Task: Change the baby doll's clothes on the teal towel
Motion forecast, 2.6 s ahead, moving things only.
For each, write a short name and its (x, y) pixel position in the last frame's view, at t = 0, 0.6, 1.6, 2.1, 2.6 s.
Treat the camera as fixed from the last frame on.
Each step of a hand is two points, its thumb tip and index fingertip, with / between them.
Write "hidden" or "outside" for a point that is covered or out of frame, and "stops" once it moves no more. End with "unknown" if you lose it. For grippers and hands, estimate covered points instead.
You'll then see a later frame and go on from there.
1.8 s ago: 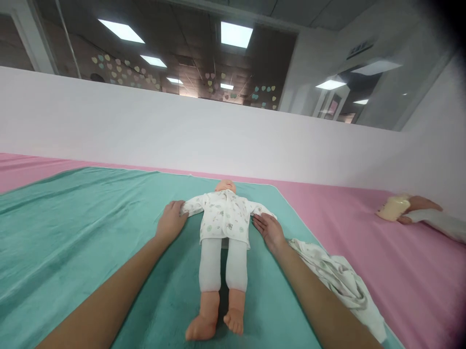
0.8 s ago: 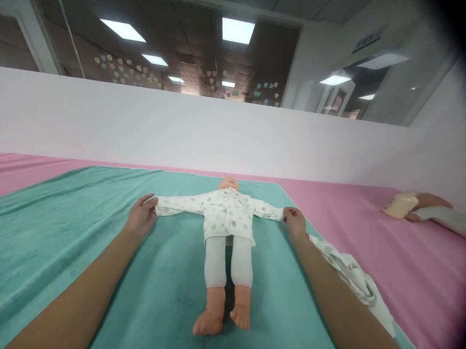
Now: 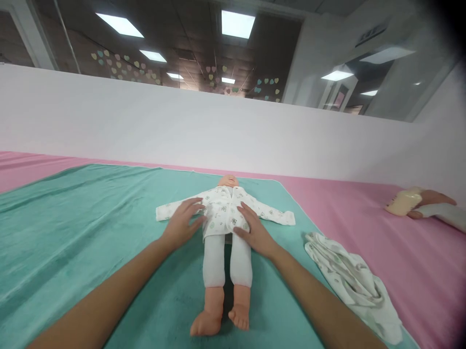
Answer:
white patterned baby shirt: (226, 208) (229, 205) (226, 219) stops
white patterned baby pants: (349, 279) (349, 279) (366, 268) hidden hidden
left hand: (202, 218)/(206, 209) (219, 226)/(225, 228) (238, 280)/(236, 285) outside/(284, 286) (210, 336)/(216, 348)
right hand: (240, 228)/(241, 207) (243, 224)/(235, 221) (352, 287)/(354, 262) (439, 293)/(378, 259) (318, 348)/(295, 314)

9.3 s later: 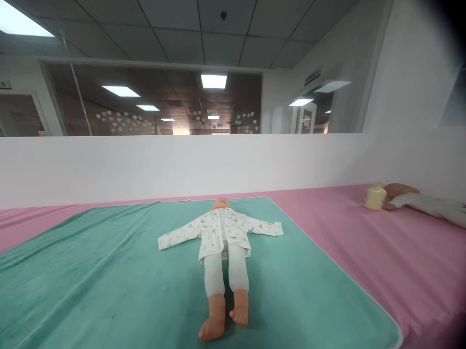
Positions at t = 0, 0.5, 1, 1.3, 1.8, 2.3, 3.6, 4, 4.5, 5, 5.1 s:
white patterned baby pants: hidden outside (228, 348) (237, 322) (236, 297) (227, 268) (231, 269) (223, 274) (220, 261) (201, 246) (198, 247)
left hand: (243, 287)/(248, 264) (231, 299)/(237, 299) (240, 307)/(248, 286) (240, 271)/(244, 256) (232, 252)/(243, 245) (203, 228)/(201, 220) (224, 238)/(218, 243) (220, 237)/(214, 242) (217, 272)/(220, 271) (169, 223)/(175, 228) (165, 227)/(167, 233)
right hand: outside (247, 312)/(244, 302) (253, 296)/(251, 298) (261, 282)/(255, 279) (264, 261)/(262, 253) (266, 250)/(265, 256) (235, 234)/(230, 232) (226, 242)/(222, 239) (234, 226)/(230, 218) stops

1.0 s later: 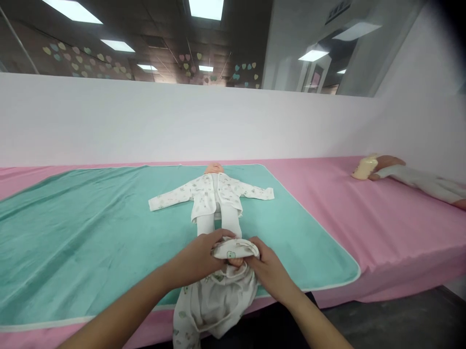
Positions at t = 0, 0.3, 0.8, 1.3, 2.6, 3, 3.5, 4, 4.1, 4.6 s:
white patterned baby pants: (218, 291) (227, 272) (227, 252) (219, 228) (223, 229) (215, 233) (212, 223) (192, 208) (189, 210) (191, 228)
left hand: (231, 261)/(239, 243) (232, 231)/(236, 218) (224, 214)/(236, 208) (193, 191)/(191, 183) (216, 201)/(210, 206) (212, 200)/(206, 205) (208, 232)/(212, 230) (154, 186)/(162, 191) (148, 190)/(152, 196) (183, 207)/(188, 209)
right hand: (243, 251)/(241, 252) (252, 240)/(246, 237) (255, 221)/(253, 214) (258, 213)/(256, 217) (228, 198)/(222, 195) (219, 205)/(214, 202) (227, 190)/(222, 182) (226, 190)/(223, 181) (227, 191)/(223, 182) (197, 238)/(203, 241)

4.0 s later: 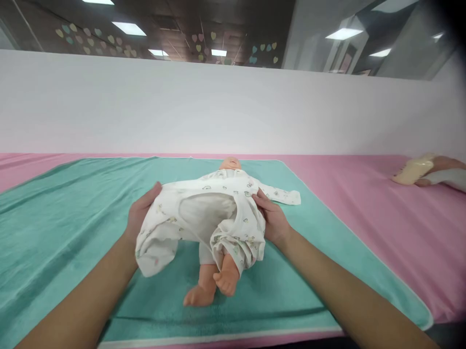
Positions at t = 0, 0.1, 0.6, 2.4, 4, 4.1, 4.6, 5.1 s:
white patterned baby pants: (208, 218) (204, 221) (208, 249) (222, 266) (229, 266) (228, 264) (228, 265) (220, 265)
left hand: (161, 187)/(170, 194) (153, 194)/(157, 202) (198, 220)/(204, 221) (205, 217)/(205, 213) (218, 238)/(232, 231) (213, 227)/(226, 226) (219, 281)/(239, 249) (212, 232)/(222, 234)
right hand: (252, 196)/(246, 182) (253, 198)/(247, 184) (217, 264)/(223, 265) unknown

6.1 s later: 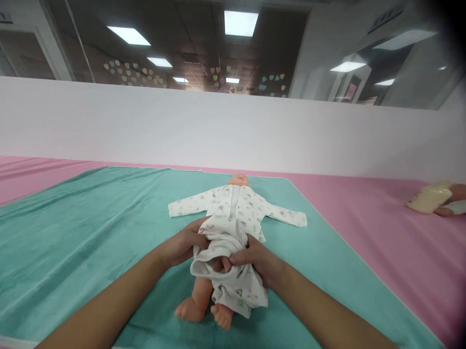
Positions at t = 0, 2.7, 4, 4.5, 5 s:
white patterned baby pants: (229, 262) (213, 276) (236, 282) stops
baby doll with white cloth body: (231, 225) (233, 229) (245, 225) stops
left hand: (210, 249)/(221, 233) (193, 275)/(190, 268) (217, 226)/(222, 218) unknown
right hand: (231, 266)/(226, 266) (210, 286)/(203, 254) (254, 215)/(254, 227) (260, 209)/(259, 218) (245, 228)/(253, 219)

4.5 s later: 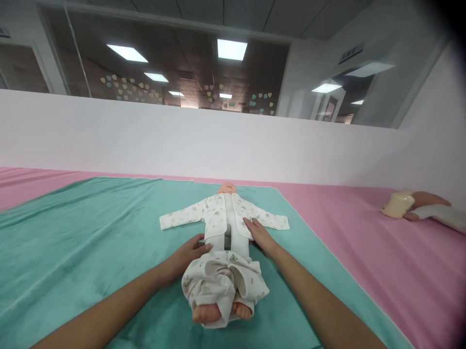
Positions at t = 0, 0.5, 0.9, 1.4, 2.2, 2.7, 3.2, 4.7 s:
right hand: (246, 217)/(246, 225) (232, 235)/(239, 227) (242, 221)/(250, 232) (237, 223)/(249, 235) (281, 227)/(283, 229) (232, 272)/(241, 274) (233, 235)/(240, 242) (244, 233)/(237, 215)

